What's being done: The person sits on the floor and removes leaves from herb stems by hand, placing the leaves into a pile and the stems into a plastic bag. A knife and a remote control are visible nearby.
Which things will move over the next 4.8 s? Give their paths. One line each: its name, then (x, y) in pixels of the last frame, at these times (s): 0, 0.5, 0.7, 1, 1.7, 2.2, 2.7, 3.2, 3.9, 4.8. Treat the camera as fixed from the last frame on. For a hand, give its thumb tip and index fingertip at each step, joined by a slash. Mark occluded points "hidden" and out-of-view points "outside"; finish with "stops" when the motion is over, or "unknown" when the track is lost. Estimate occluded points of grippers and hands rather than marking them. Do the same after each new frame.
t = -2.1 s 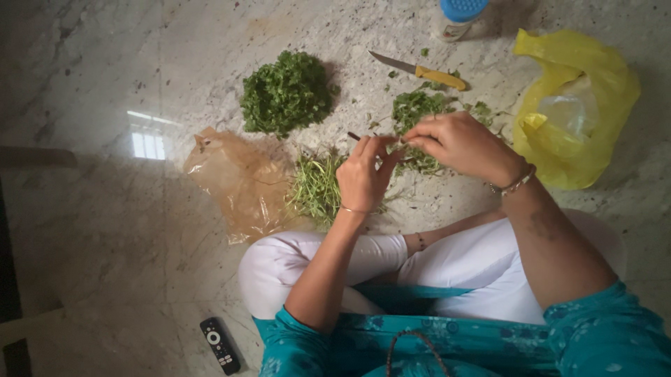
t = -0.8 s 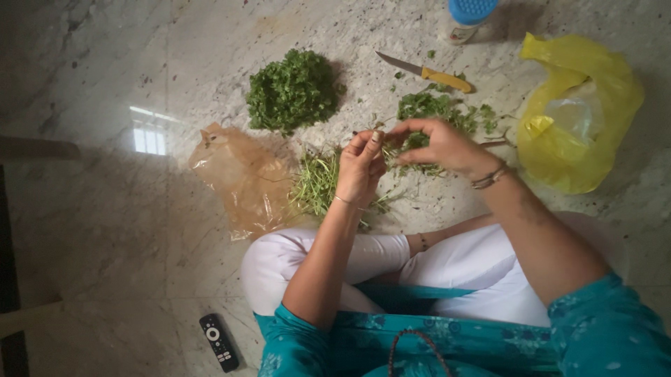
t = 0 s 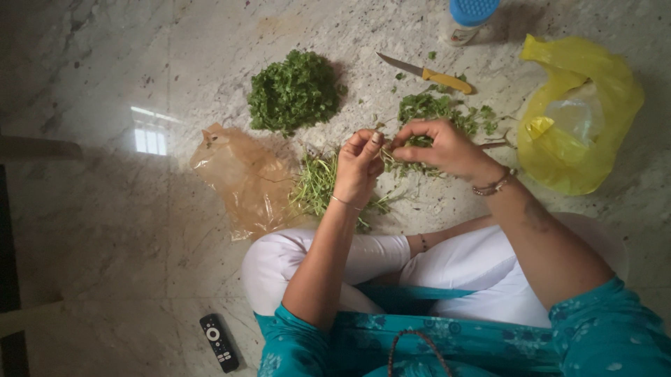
long leafy coriander sprig: hidden hidden hidden hidden hidden (424, 143) (406, 134) (392, 116) (377, 119) (325, 103)
left hand: (375, 137)/(377, 141) (391, 144)/(392, 136) (394, 149)/(396, 147) (359, 166)/(356, 163) (382, 170)/(368, 149) (416, 152)/(414, 139) (385, 131)/(387, 129) (363, 130)/(365, 124) (354, 129)/(356, 124) (286, 122)/(288, 120)
right hand: (399, 157)/(395, 150) (404, 146)/(400, 144) (408, 144)/(402, 145) (465, 102)/(457, 96) (438, 135)/(445, 133) (433, 133)/(434, 134) (440, 131)/(451, 101) (442, 121)/(439, 110) (468, 76)/(464, 61) (482, 79)/(486, 73)

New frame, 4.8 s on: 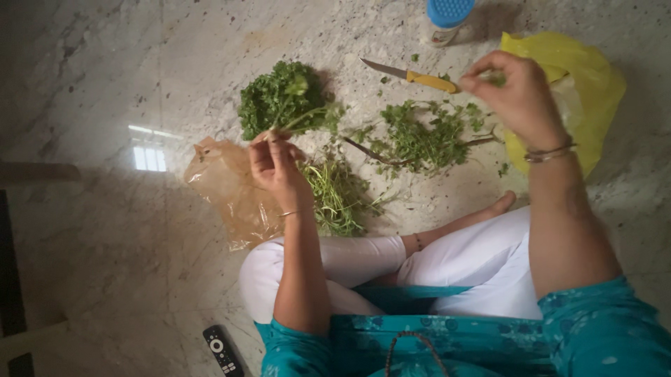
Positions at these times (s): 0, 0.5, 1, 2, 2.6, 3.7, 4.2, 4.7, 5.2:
long leafy coriander sprig: (309, 115) (323, 123) (344, 137) (356, 146) (359, 146) (317, 133) (385, 160) (389, 162) (373, 178)
left hand: (273, 136)/(276, 134) (280, 145)/(281, 141) (306, 144)/(306, 138) (321, 139)/(322, 141) (321, 138)/(323, 140) (269, 139)/(269, 142) (375, 156)/(378, 148) (386, 161)/(385, 158) (367, 154)/(366, 151)
right hand: (461, 80)/(465, 74) (396, 118)/(393, 120) (426, 102)/(430, 81) (384, 144)/(376, 145) (378, 154)/(375, 154) (392, 153)/(382, 151) (402, 152)/(402, 143) (396, 153)/(400, 140) (409, 131)/(407, 129)

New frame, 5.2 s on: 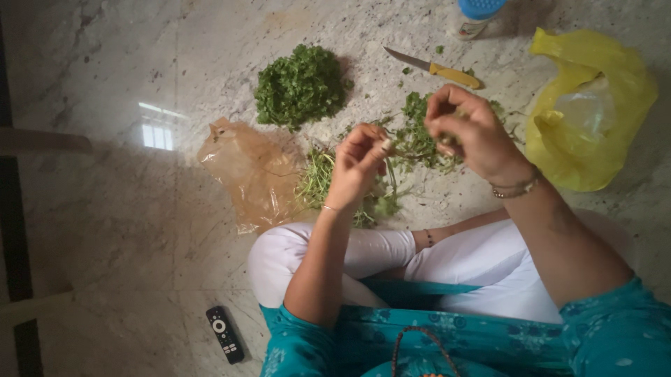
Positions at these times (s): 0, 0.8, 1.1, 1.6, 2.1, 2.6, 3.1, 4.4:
long leafy coriander sprig: (391, 170) (388, 173) (386, 177) (385, 174) (377, 169) (365, 155) (361, 147) (372, 153)
left hand: (387, 145)/(385, 141) (371, 145)/(369, 141) (368, 146)/(367, 141) (368, 151)/(369, 146) (355, 141)/(355, 136) (333, 126)/(332, 122) (316, 126)/(314, 121) (333, 129)/(328, 127)
right hand: (433, 124)/(431, 121) (397, 186)/(391, 195) (398, 197)/(385, 203) (397, 195)/(389, 205) (393, 174)/(381, 175) (397, 159)/(379, 166) (389, 160)/(377, 163) (403, 167)/(398, 176)

